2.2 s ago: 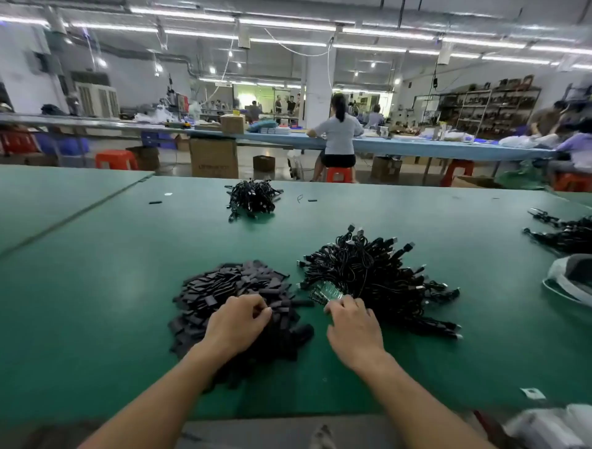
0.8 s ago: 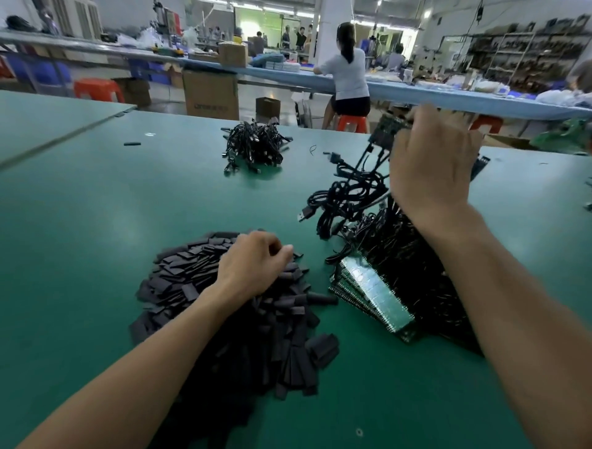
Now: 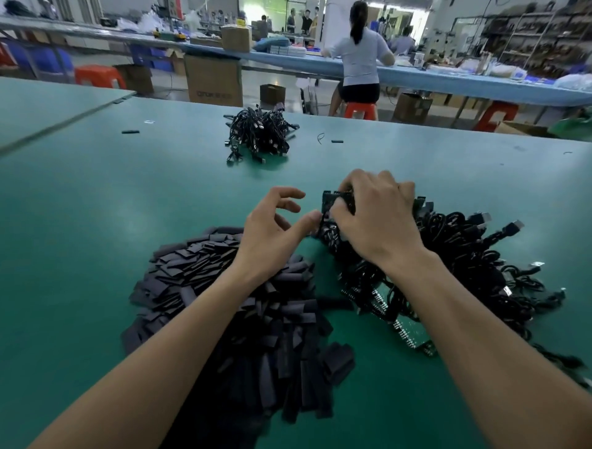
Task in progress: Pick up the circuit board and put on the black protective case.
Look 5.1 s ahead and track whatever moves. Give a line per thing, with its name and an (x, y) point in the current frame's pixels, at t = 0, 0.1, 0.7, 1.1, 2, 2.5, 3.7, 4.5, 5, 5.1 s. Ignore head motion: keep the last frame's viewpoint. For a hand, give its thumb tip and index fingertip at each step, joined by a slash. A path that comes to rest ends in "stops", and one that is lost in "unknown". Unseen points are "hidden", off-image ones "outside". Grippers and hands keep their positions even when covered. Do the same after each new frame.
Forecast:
strip of circuit boards with black cables: (339, 202) (333, 211) (329, 228) (328, 227) (429, 226) (385, 220) (392, 241) stops
small circuit board with USB cable: hidden hidden (310, 231) (309, 231) (279, 139) (281, 210) (276, 228) (289, 237) stops
left hand: (315, 210)/(304, 197) (320, 220)/(312, 215) (314, 236)/(309, 242) (312, 239)/(310, 244) (277, 138)/(282, 138) (271, 221)/(280, 203) (267, 229)/(273, 226) (280, 246)/(284, 225) (279, 245)/(280, 235) (279, 246)/(280, 236)
right hand: (339, 193)/(344, 191) (327, 205)/(335, 203) (310, 234)/(314, 232) (311, 237)/(312, 241) (376, 224)/(366, 219) (312, 246)/(301, 242) (278, 263)/(280, 246) (304, 245)/(308, 227) (306, 245)/(309, 231) (305, 247)/(306, 233)

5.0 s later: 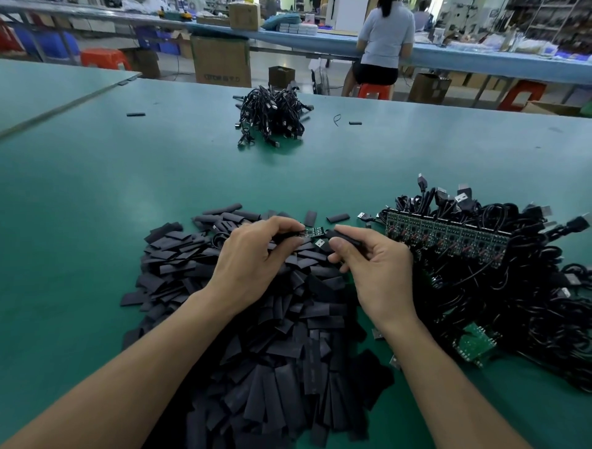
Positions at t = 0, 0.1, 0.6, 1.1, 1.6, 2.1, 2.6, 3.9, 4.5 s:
small circuit board with USB cable: (314, 232) (313, 233) (312, 238) (311, 248) (314, 241) (312, 244) (309, 252) (318, 232) (212, 161)
black protective sleeve: (345, 240) (344, 240) (339, 241) (331, 252) (337, 247) (336, 248) (330, 252) (358, 218) hidden
left hand: (300, 238)/(300, 227) (300, 239)/(301, 227) (303, 241)/(304, 231) (309, 252)/(310, 241) (310, 245)/(301, 243) (312, 246)/(305, 248) (309, 247)/(308, 251) (300, 246)/(306, 221) (212, 173)/(207, 175)
right hand: (331, 238)/(335, 222) (330, 240)/(332, 225) (324, 244)/(330, 224) (315, 256)/(316, 238) (322, 249)/(323, 236) (322, 248)/(321, 237) (317, 254)/(317, 237) (365, 224)/(372, 222) (339, 240)/(327, 232)

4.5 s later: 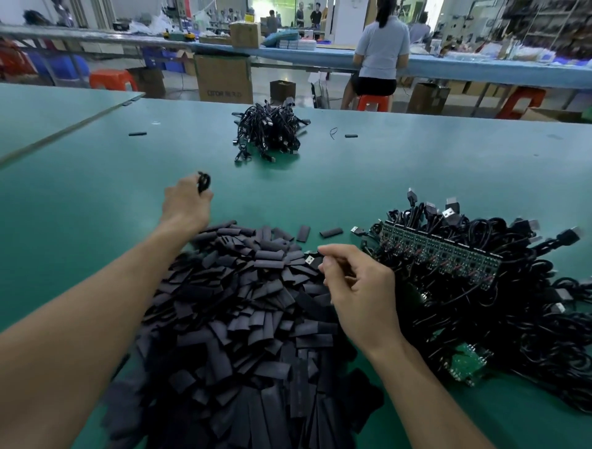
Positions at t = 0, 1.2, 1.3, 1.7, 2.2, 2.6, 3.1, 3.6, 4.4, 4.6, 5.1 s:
strip of circuit boards with black cables: (440, 254) (390, 235) (390, 237) (352, 246) (357, 247) (354, 229) (355, 241) stops
small circuit board with USB cable: (203, 182) (190, 216) stops
small circuit board with USB cable: hidden hidden hidden (323, 243) (328, 234) (238, 209) (247, 207) (268, 240) (280, 250) (282, 249) (283, 253)
black protective sleeve: hidden hidden hidden hidden hidden hidden hidden (277, 268) (308, 258) stops
left hand: (206, 191)/(202, 193) (327, 233)/(329, 232) (328, 238)/(327, 238) (323, 244)/(320, 249) (327, 226)/(328, 239) (217, 116)/(226, 130) (239, 218)/(245, 188) (264, 247)/(267, 239) (268, 251)/(274, 244) stops
right hand: (327, 257)/(315, 250) (336, 241)/(338, 208) (332, 239)/(332, 218) (336, 245)/(326, 241) (341, 245)/(340, 239) (357, 238)/(359, 216) (275, 272)/(267, 250) (273, 278)/(269, 259) (294, 259)/(298, 242) (292, 259)/(298, 241) (293, 257)/(294, 246)

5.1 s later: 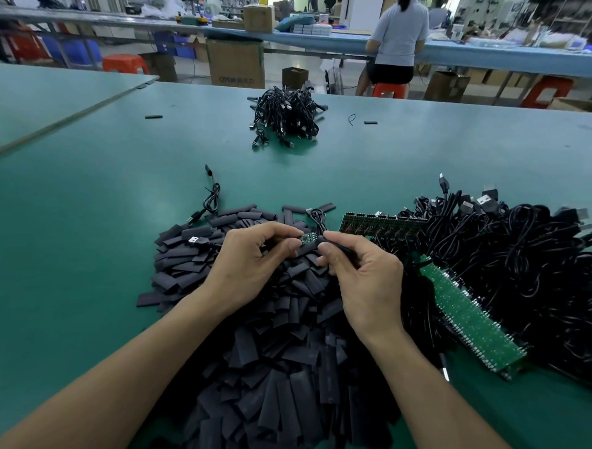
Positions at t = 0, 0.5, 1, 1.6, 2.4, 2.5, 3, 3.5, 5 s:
small circuit board with USB cable: (309, 238) (310, 242) (305, 250) (308, 249) (308, 254) (308, 255) (307, 262) (300, 252) (206, 165)
black protective sleeve: (337, 247) (335, 246) (328, 257) (334, 254) (334, 257) (334, 258) (331, 261) (319, 241) hidden
left hand: (294, 240)/(301, 233) (296, 241)/(305, 234) (297, 247)/(299, 240) (302, 241)/(292, 250) (303, 253)/(304, 256) (305, 253)/(304, 259) (307, 257)/(305, 266) (299, 246)/(304, 257) (209, 186)/(203, 184)
right hand: (320, 242)/(323, 230) (316, 245)/(326, 225) (309, 259)/(315, 240) (317, 250)/(318, 239) (315, 253)/(318, 240) (314, 253)/(317, 242) (311, 259)/(315, 241) (316, 255)/(331, 222) (355, 237)/(354, 222)

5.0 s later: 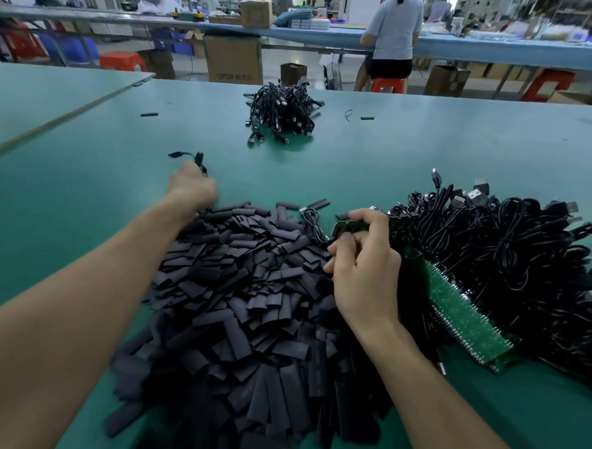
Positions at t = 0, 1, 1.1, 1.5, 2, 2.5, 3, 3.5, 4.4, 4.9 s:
strip of circuit boards with black cables: (375, 227) (362, 221) (358, 225) (355, 229) (389, 216) (372, 228) stops
small circuit board with USB cable: (198, 161) (203, 196) stops
small circuit board with USB cable: hidden (338, 225) (337, 226) (336, 229) (290, 150) (280, 198) (299, 230) (289, 211) (270, 195) (286, 210)
left hand: (202, 182)/(196, 180) (335, 232)/(333, 228) (334, 232)/(333, 231) (332, 237)/(334, 238) (291, 153)/(296, 147) (279, 198)/(285, 192) (292, 234)/(295, 234) (281, 216)/(284, 213) (260, 201)/(263, 202) (277, 217)/(277, 211)
right hand: (346, 232)/(344, 217) (353, 227)/(349, 213) (353, 227)/(345, 222) (352, 230)/(341, 231) (352, 227)/(362, 188) (283, 275)/(288, 267) (329, 232)/(320, 217) (298, 256)/(296, 264) (258, 267)/(266, 254) (301, 226)/(308, 232)

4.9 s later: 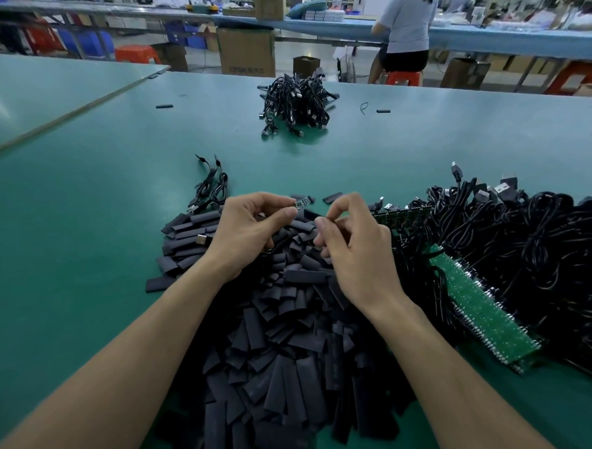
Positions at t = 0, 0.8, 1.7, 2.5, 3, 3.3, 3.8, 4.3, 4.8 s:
small circuit board with USB cable: (302, 203) (311, 215) (316, 223) (318, 226) (318, 228) (317, 229) (318, 233) (313, 236) (321, 230)
black protective sleeve: (333, 225) (328, 235) (349, 228) (344, 229) (344, 230) (343, 232) (338, 234) (335, 240) (348, 234)
left hand: (293, 209)/(294, 204) (301, 221)/(303, 213) (306, 230)/(307, 225) (305, 228)/(309, 227) (306, 232)/(310, 228) (307, 231)/(311, 225) (309, 234)/(313, 229) (316, 246)/(309, 231) (312, 225)/(309, 239)
right hand: (318, 219)/(326, 224) (322, 240)/(321, 220) (338, 219)/(341, 220) (330, 225)/(336, 218) (328, 228)/(335, 216) (329, 230)/(333, 215) (324, 238)/(330, 218) (320, 242)/(320, 230) (331, 229)/(332, 221)

